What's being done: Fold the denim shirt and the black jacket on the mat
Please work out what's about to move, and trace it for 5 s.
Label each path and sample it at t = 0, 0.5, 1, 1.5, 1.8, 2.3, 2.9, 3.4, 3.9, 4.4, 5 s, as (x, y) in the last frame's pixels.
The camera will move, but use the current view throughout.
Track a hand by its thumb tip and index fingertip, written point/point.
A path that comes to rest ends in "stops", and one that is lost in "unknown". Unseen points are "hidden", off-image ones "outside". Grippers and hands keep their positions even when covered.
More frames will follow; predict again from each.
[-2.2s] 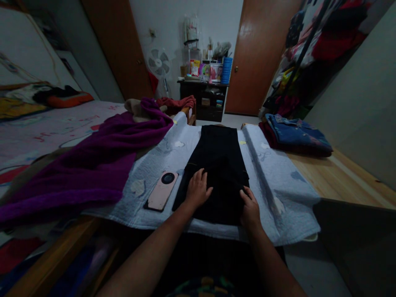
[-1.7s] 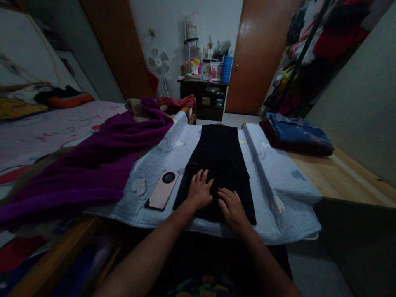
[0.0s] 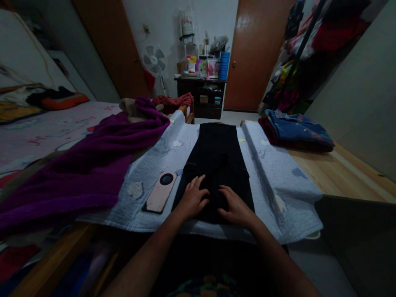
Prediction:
left hand: (206, 202)/(209, 196) (193, 179)/(196, 173) (194, 182)/(196, 174) (204, 195)/(207, 193) (207, 201)/(212, 195) (218, 211)/(218, 199) (218, 209)/(222, 199) (212, 212)/(214, 204) (199, 181)/(191, 169) (208, 190)/(210, 184) (198, 208)/(209, 189)
right hand: (220, 211)/(216, 192) (212, 214)/(210, 194) (213, 192)/(209, 182) (208, 217)/(206, 198) (223, 212)/(215, 206) (224, 212)/(218, 197) (239, 207)/(233, 198) (213, 199)/(212, 187) (213, 199)/(212, 186) (224, 192)/(222, 182) (226, 192)/(225, 181)

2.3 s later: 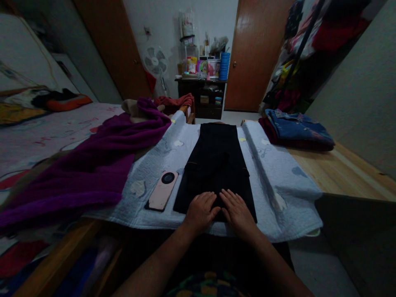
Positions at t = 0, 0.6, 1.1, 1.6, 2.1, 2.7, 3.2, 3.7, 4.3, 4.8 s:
left hand: (219, 209)/(219, 197) (219, 207)/(222, 197) (212, 210)/(214, 202) (200, 179)/(192, 168) (209, 188)/(210, 182) (199, 206)/(209, 187) (197, 188)/(202, 182) (198, 204)/(211, 190) (209, 202)/(213, 196) (219, 180)/(220, 176)
right hand: (224, 209)/(219, 195) (239, 205)/(233, 196) (214, 197)/(212, 185) (213, 197)/(213, 185) (224, 190)/(223, 180) (226, 190)/(225, 179) (227, 189)/(227, 175) (227, 193)/(225, 178) (229, 191)/(227, 177) (234, 171)/(229, 166)

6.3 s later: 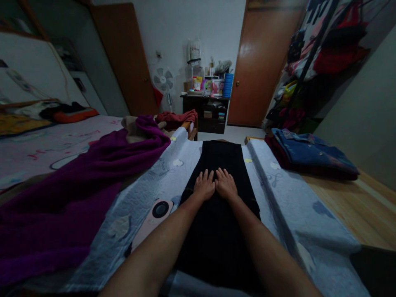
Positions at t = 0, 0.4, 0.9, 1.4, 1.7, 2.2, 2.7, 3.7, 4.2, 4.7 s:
black jacket: (220, 198) (219, 198) (219, 194) (218, 190) (219, 189) stops
left hand: (214, 183)/(213, 172) (213, 171)/(211, 166) (214, 168)/(215, 164) (213, 168)/(212, 161) (210, 166)/(208, 159) (211, 167)/(210, 159) (212, 168)/(210, 160) (208, 166)/(204, 161) (203, 157)/(201, 156) (205, 149)/(204, 151)
right hand: (216, 180)/(216, 171) (217, 178)/(219, 170) (219, 172)/(219, 166) (214, 155)/(210, 151) (210, 160)/(208, 155) (211, 151)/(209, 151) (213, 150)/(211, 147) (210, 165)/(209, 157) stops

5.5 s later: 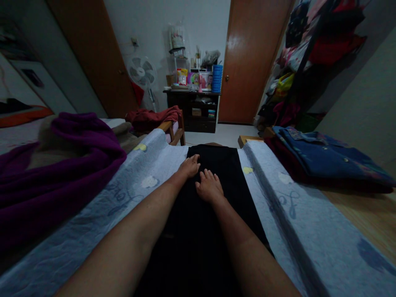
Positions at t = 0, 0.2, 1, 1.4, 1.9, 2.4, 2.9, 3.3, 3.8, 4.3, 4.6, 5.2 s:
left hand: (199, 165)/(201, 158) (198, 162)/(196, 153) (193, 154)/(188, 157) (185, 150)/(186, 150) (200, 163)/(201, 154) (195, 171)/(197, 163) (194, 166)/(194, 159) (186, 176)/(187, 168) (185, 182)/(188, 174) (191, 169)/(191, 163) (190, 167)/(192, 158) (196, 160)/(197, 155)

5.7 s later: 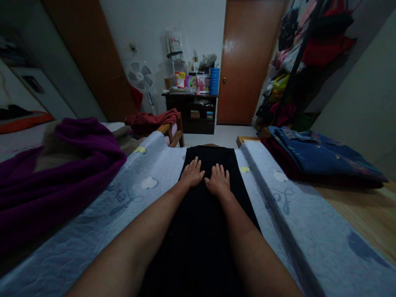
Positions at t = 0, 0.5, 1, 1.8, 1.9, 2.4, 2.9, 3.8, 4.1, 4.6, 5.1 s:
black jacket: (206, 216) (206, 220) (206, 231) (209, 248) (208, 250) (209, 250) (207, 274) (208, 274) (209, 269) (207, 294) (208, 291)
left hand: (204, 171)/(200, 161) (204, 182)/(203, 173) (216, 219)/(207, 197) (210, 213)/(200, 191) (201, 208)/(190, 189) (192, 244)/(189, 216) outside/(182, 281) outside/(167, 272) outside/(177, 268) outside outside
right hand: (206, 178)/(213, 167) (213, 173)/(223, 165) (213, 180)/(224, 172) (225, 233)/(232, 211) (220, 244)/(230, 216) (201, 266)/(210, 228) outside/(203, 296) outside outside outside outside

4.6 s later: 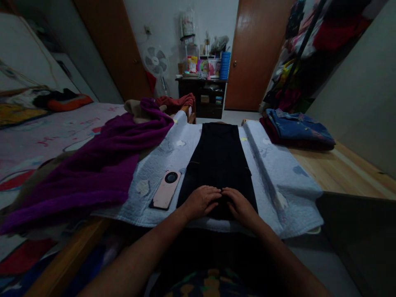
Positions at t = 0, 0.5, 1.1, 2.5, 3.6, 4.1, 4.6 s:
black jacket: (219, 168) (219, 167) (219, 169) (218, 164) (217, 161) (218, 139) (222, 132)
left hand: (217, 205)/(223, 198) (216, 208)/(224, 200) (216, 221)/(222, 200) (214, 202)/(216, 202) (224, 170)/(232, 161) unknown
right hand: (230, 201)/(221, 194) (233, 219)/(223, 195) (231, 219)/(223, 193) (229, 200)/(219, 192) (239, 184)/(226, 174) (235, 138)/(233, 136) (231, 115)/(229, 112)

